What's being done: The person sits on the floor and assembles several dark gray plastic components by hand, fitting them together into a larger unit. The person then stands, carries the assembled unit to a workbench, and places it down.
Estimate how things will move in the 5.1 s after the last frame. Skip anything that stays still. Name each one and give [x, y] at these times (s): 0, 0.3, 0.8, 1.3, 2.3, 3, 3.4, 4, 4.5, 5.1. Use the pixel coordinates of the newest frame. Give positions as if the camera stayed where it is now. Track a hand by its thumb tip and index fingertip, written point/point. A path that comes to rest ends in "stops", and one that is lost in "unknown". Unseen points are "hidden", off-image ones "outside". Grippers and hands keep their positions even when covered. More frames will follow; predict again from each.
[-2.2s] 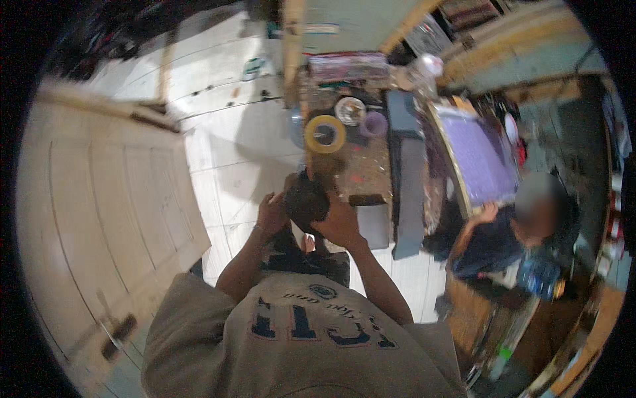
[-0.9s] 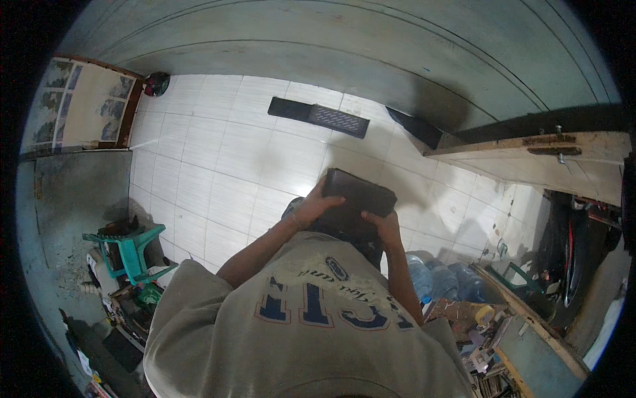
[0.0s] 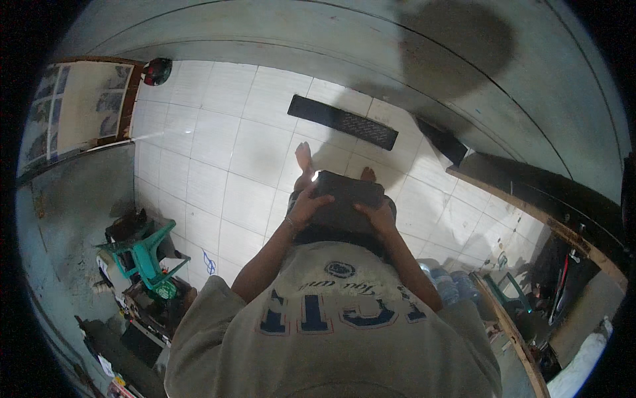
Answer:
small stack of dark gray rectangular pieces: [348, 201] [346, 188] [319, 125] [318, 120] [310, 109] [311, 110] [313, 112] [319, 108] stops
left hand: [332, 199]/[326, 181] [326, 178]/[320, 160] [309, 116]/[303, 108] [311, 109]/[309, 104] [286, 112]/[286, 108] [292, 102]/[292, 104] [295, 103]/[292, 103] [297, 102]/[295, 100] [295, 101]/[295, 101] [311, 125]/[309, 122]
right hand: [357, 208]/[365, 194] [347, 187]/[353, 182] [324, 123]/[329, 119] [324, 115]/[332, 113] [405, 132]/[412, 133] [398, 137]/[397, 138] [399, 139]/[398, 137] [404, 137]/[404, 132] [407, 137]/[407, 134] [394, 158]/[395, 156]

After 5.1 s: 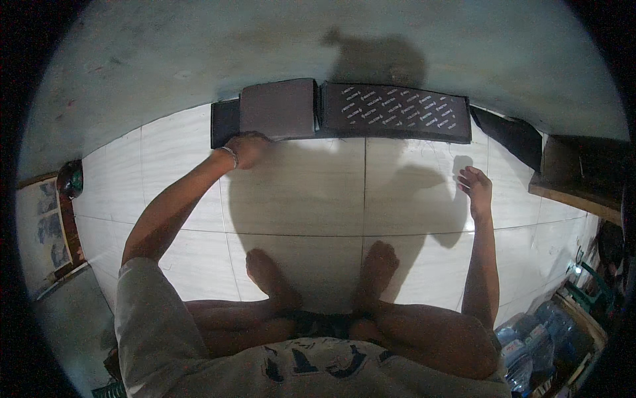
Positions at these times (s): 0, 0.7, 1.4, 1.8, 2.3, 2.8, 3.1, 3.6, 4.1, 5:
left hand: [267, 155]/[264, 150] [263, 150]/[259, 151] [297, 149]/[294, 149] [310, 137]/[315, 135] [292, 102]/[294, 95] [289, 94]/[286, 82] [318, 189]/[316, 188] [138, 300]/[143, 300] [206, 344]/[208, 303] unknown
right hand: [470, 172]/[467, 168] [455, 180]/[452, 177] [449, 178]/[445, 177] [442, 191]/[441, 188] [435, 279]/[453, 272] [382, 302]/[407, 300] [390, 308]/[418, 306] [370, 339]/[370, 328] outside outside

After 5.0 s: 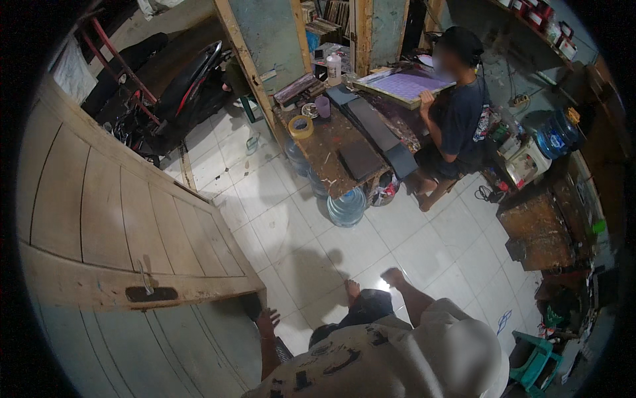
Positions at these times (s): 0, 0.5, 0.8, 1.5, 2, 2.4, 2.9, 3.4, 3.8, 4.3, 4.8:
left hand: [267, 313]/[270, 310] [286, 310]/[289, 314] [235, 238]/[240, 241] [236, 237]/[239, 240] [202, 199]/[207, 202] [167, 169]/[171, 172] [151, 169]/[158, 170] [157, 168]/[161, 172] [162, 174]/[168, 175] [161, 174]/[167, 175] [167, 190]/[173, 191]
right hand: [379, 276]/[383, 281] [332, 237]/[330, 239] [324, 218]/[330, 218] [254, 153]/[260, 156] [223, 158]/[226, 159] [180, 169]/[183, 169] [164, 189]/[168, 188] [160, 171]/[162, 173] [165, 184]/[167, 185] [178, 176]/[180, 176] [201, 166]/[205, 165]

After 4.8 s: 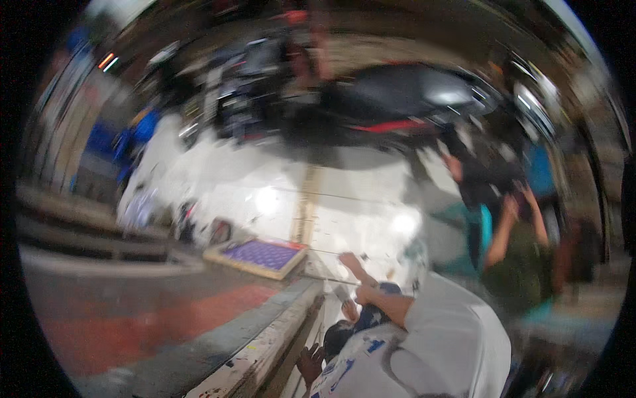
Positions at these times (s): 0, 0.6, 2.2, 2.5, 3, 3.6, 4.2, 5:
left hand: [302, 350]/[307, 347] [286, 317]/[294, 321] [433, 395]/[430, 392] outside outside outside outside outside
right hand: [357, 301]/[360, 295] [394, 360]/[395, 357] outside outside outside outside outside outside

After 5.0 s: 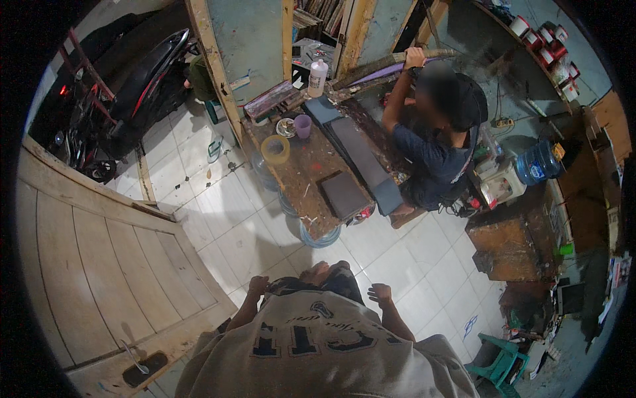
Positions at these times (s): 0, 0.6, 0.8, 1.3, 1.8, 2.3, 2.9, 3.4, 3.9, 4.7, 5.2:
left hand: [268, 286]/[266, 284] [269, 286]/[269, 283] [265, 277]/[269, 277] [284, 267]/[285, 268] [377, 256]/[374, 255] [361, 270]/[359, 267] [340, 263]/[337, 262] [267, 288]/[268, 291] [290, 281]/[287, 277] [323, 300]/[317, 297] [321, 278]/[324, 280]
right hand: [374, 284]/[372, 285] [374, 288]/[371, 289] [378, 292]/[374, 292] [382, 313]/[385, 304] [438, 305]/[432, 306] [436, 303]/[431, 303] [426, 285]/[421, 285] [362, 282]/[364, 278] [371, 277]/[371, 275] [392, 251]/[392, 252] [399, 258]/[397, 261]

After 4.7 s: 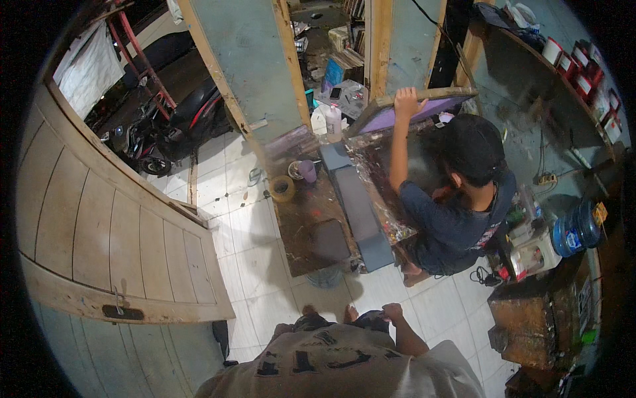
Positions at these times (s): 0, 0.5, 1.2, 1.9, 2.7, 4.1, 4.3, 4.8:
left hand: [293, 332]/[291, 328] [295, 312]/[298, 314] [290, 309]/[291, 311] [299, 322]/[299, 321] [305, 324]/[304, 323] [100, 232]/[95, 237] [110, 208]/[110, 204] [158, 180]/[156, 182]
right hand: [382, 308]/[382, 309] [388, 317]/[386, 320] [377, 318]/[376, 319] [388, 311]/[387, 311] [393, 302]/[392, 303] [294, 299]/[295, 297] [262, 273]/[265, 270] [240, 214]/[242, 215]

